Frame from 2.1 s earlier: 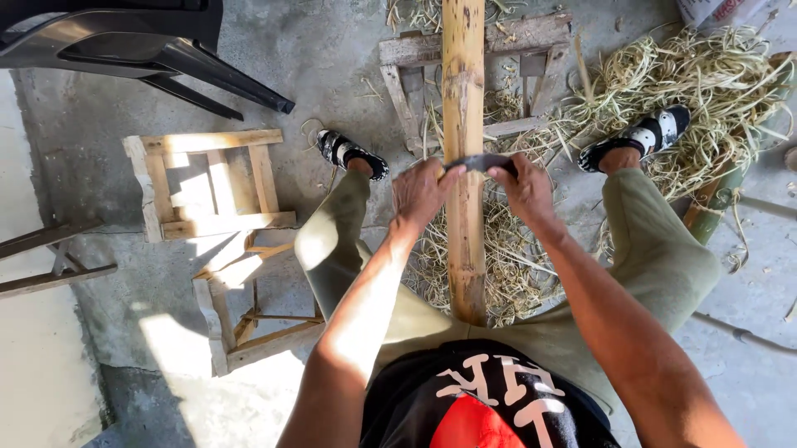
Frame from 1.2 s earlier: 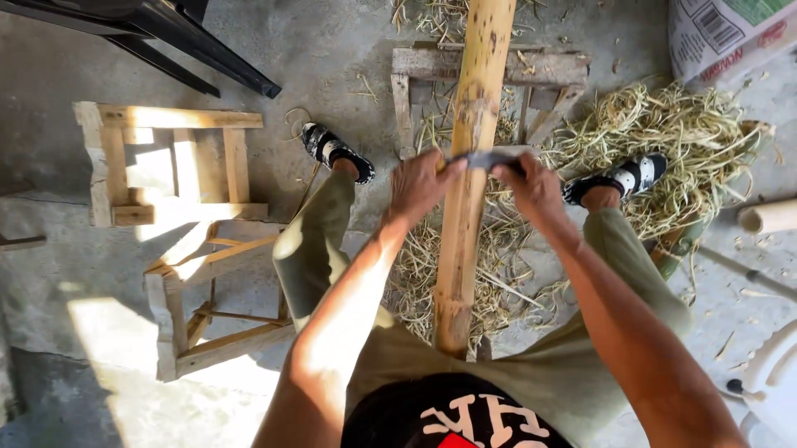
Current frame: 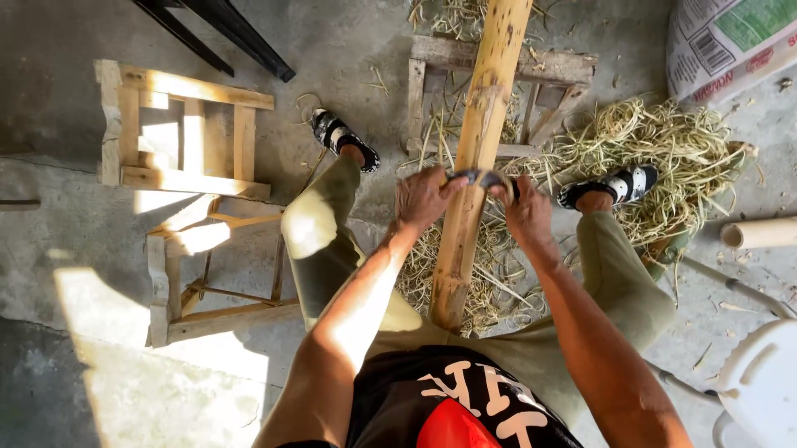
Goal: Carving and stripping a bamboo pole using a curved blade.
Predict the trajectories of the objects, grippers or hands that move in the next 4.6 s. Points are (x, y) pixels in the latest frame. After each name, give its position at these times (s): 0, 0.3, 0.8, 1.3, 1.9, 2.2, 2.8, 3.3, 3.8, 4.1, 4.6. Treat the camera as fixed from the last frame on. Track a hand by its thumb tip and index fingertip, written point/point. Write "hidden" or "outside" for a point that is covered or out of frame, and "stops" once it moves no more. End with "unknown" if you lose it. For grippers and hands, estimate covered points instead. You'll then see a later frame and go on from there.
curved sickle blade with wooden handle: (481, 178) (462, 271) (476, 216) (507, 48) (507, 45) (504, 73) (503, 71) (509, 48) (507, 80) (506, 85) (506, 73)
left hand: (463, 180)/(439, 188) (445, 269)/(429, 271) (455, 218)/(435, 226) (494, 51)/(470, 61) (494, 45)/(470, 59) (486, 73)/(467, 88) (486, 67)/(470, 80) (492, 49)/(469, 63) (491, 63)/(489, 65) (489, 69)/(490, 70) (485, 73)/(465, 91)
right hand: (494, 189)/(513, 194) (477, 280)/(492, 287) (492, 224)/(503, 226) (520, 51)/(537, 60) (521, 51)/(535, 60) (519, 70)/(526, 81) (519, 80)/(535, 81) (528, 52)/(536, 68) (523, 94)/(529, 103) (517, 95)/(529, 111) (526, 79)/(533, 84)

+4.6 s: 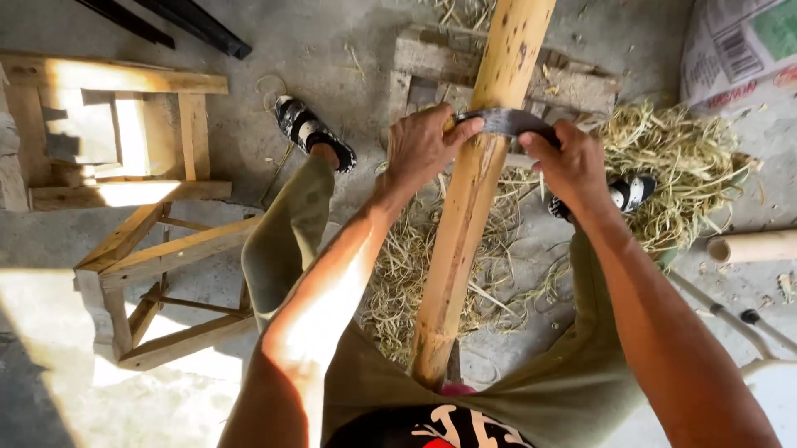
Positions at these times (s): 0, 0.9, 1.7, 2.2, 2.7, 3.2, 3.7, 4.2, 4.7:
curved sickle blade with wooden handle: (503, 121) (502, 114) (496, 126) (505, 101) (499, 114) (503, 99) (500, 130) (487, 172) (468, 227)
left hand: (476, 124)/(450, 133) (472, 120)/(447, 129) (469, 129)/(442, 140) (474, 117)/(447, 130) (461, 128)/(450, 114) (471, 114)/(455, 125) (460, 138)/(443, 149) (452, 189)/(432, 194) (436, 233)/(419, 229)
right hand: (527, 133)/(534, 134) (523, 120)/(537, 128) (531, 129)/(540, 134) (532, 116)/(545, 124) (528, 141)/(531, 146) (537, 117)/(544, 129) (548, 122)/(558, 133) (523, 192)/(539, 205) (502, 240)/(517, 239)

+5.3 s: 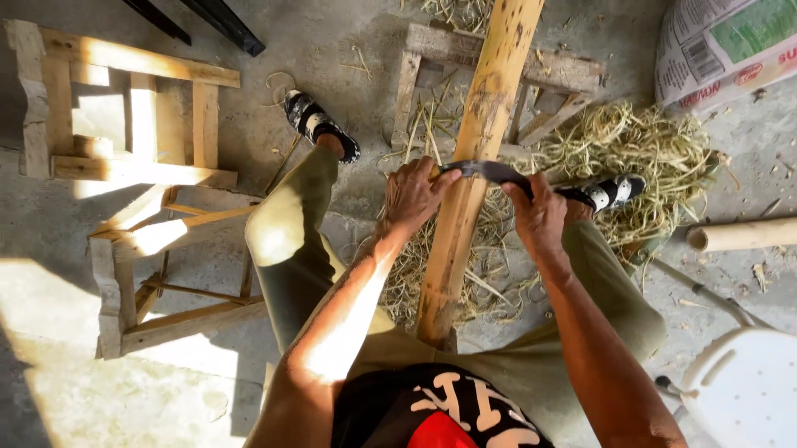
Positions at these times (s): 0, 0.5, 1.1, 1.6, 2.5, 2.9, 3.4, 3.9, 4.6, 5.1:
curved sickle blade with wooden handle: (483, 171) (469, 200) (468, 218) (481, 147) (456, 241) (488, 137) (443, 281) (486, 137) (450, 254) (489, 159)
left hand: (457, 170)/(432, 177) (446, 196)/(422, 204) (445, 220)/(426, 219) (455, 150)/(435, 157) (430, 238)/(414, 236) (463, 141)/(444, 147) (423, 277)/(408, 266) (460, 139)/(444, 149) (426, 255)/(414, 256) (464, 162)/(444, 162)
right hand: (508, 184)/(525, 194) (492, 218)/(507, 229) (490, 233)/(506, 244) (510, 149)/(519, 162) (479, 262)/(490, 271) (512, 146)/(530, 155) (468, 296)/(482, 305) (508, 150)/(529, 158) (476, 274)/(481, 279) (510, 171)/(526, 173)

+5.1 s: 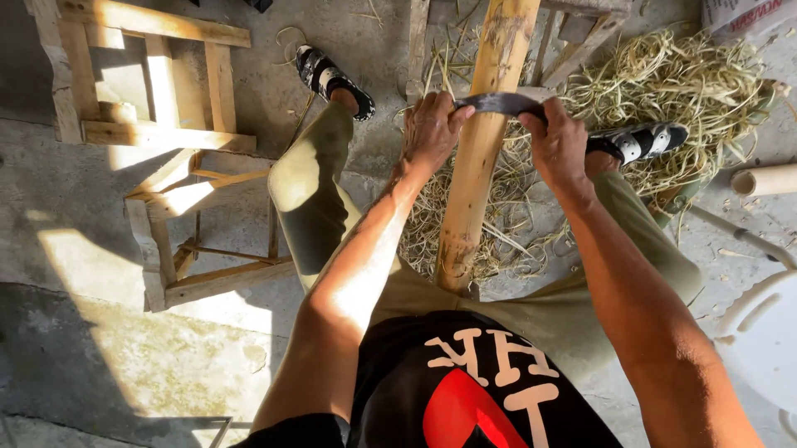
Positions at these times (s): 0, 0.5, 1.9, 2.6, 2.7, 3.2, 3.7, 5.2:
curved sickle blade with wooden handle: (498, 103) (463, 242) (471, 209) (507, 118) (508, 97) (513, 92) (512, 86) (501, 100)
left hand: (472, 108)/(451, 112) (440, 244)/(427, 243) (448, 210)/(428, 213) (451, 133)/(443, 131) (450, 106)/(449, 94) (456, 83)/(458, 64) (456, 72)/(457, 60) (445, 98)/(445, 76)
right hand: (522, 114)/(540, 116) (487, 258)/(501, 262) (489, 218)/(502, 223) (547, 118)/(585, 107) (583, 89)/(563, 107) (579, 50)/(557, 87) (583, 48)/(563, 87) (564, 63)/(547, 96)

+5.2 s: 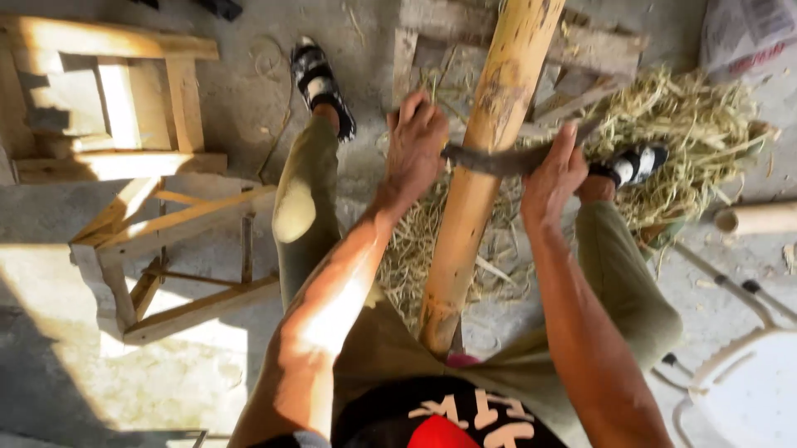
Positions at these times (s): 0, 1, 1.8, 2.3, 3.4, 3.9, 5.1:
curved sickle blade with wooden handle: (501, 163) (505, 166) (500, 175) (494, 185) (502, 164) (495, 178) (496, 14)
left hand: (439, 154)/(441, 137) (452, 133)/(448, 124) (436, 149)/(439, 134) (435, 165)/(438, 147) (438, 147)/(445, 129) (440, 162)/(444, 139) (454, 87)/(426, 108)
right hand: (571, 132)/(550, 159) (571, 138)/(546, 162) (563, 142)/(540, 167) (555, 155)/(532, 182) (565, 131)/(545, 164) (561, 149)/(540, 179) (618, 81)/(617, 97)

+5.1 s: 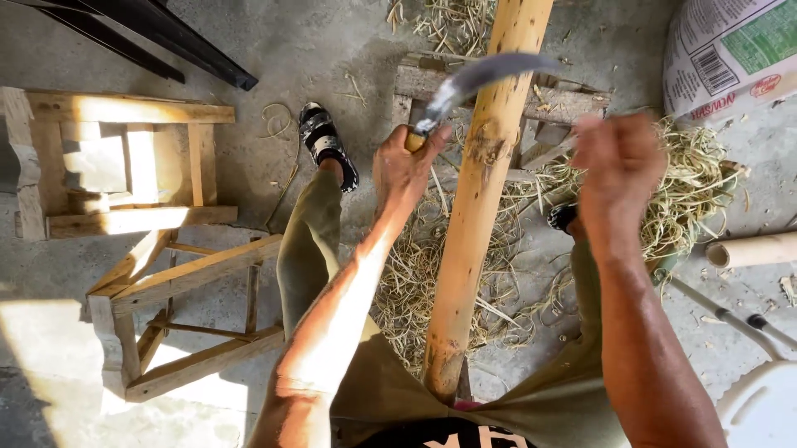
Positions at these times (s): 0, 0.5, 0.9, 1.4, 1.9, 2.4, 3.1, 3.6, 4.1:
curved sickle blade with wooden handle: (479, 72) (489, 92) (504, 129) (502, 149) (500, 159) (507, 143) (501, 154) (506, 134) (508, 152)
left hand: (447, 134)/(423, 152) (432, 127)/(425, 154) (485, 140)/(456, 159) (475, 158)/(455, 177) (476, 165)/(455, 181) (482, 154)/(457, 167) (474, 158)/(450, 174) (481, 149)/(451, 167) (476, 189)/(458, 182)
right hand: (589, 125)/(592, 138) (626, 138)/(625, 140) (516, 137)/(541, 132) (516, 153)/(539, 155) (522, 160)/(533, 158) (523, 152)/(546, 152) (526, 156)/(544, 154) (524, 150)/(545, 151) (538, 146)/(563, 136)

